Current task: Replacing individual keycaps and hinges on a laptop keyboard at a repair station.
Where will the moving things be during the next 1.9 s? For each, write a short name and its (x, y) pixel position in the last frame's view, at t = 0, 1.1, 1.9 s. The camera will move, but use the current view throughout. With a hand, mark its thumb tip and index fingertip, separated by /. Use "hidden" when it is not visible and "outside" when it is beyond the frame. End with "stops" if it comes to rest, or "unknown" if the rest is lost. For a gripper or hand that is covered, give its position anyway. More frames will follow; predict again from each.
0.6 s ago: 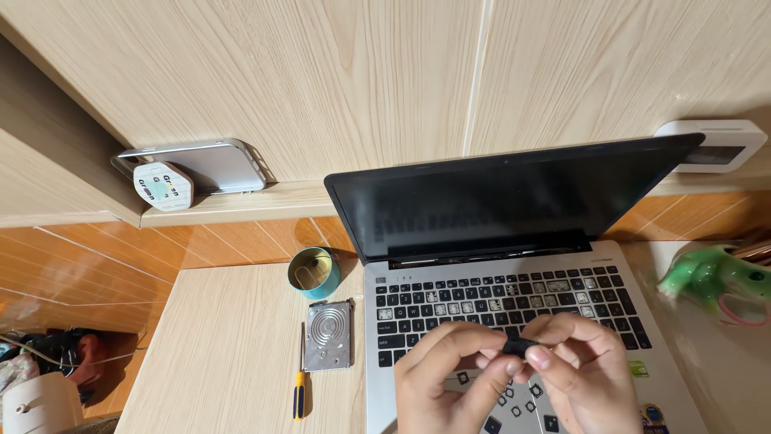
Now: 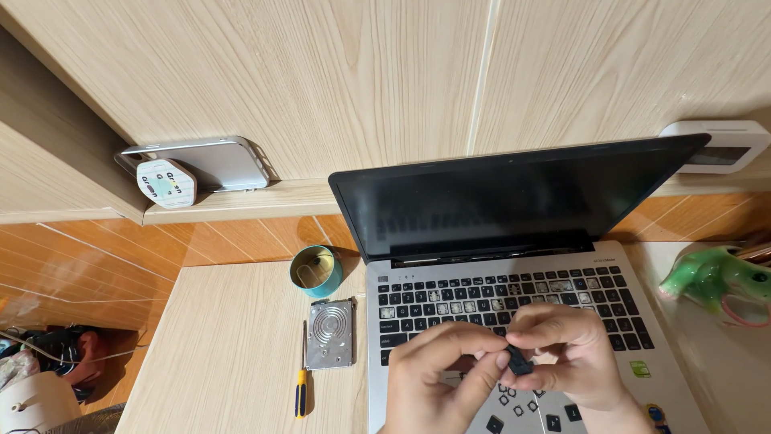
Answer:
left hand: (502, 359)/(503, 346) (507, 369)/(470, 368) (505, 365)/(465, 372)
right hand: (527, 389)/(516, 336) (543, 398)/(537, 355) (530, 390)/(540, 371)

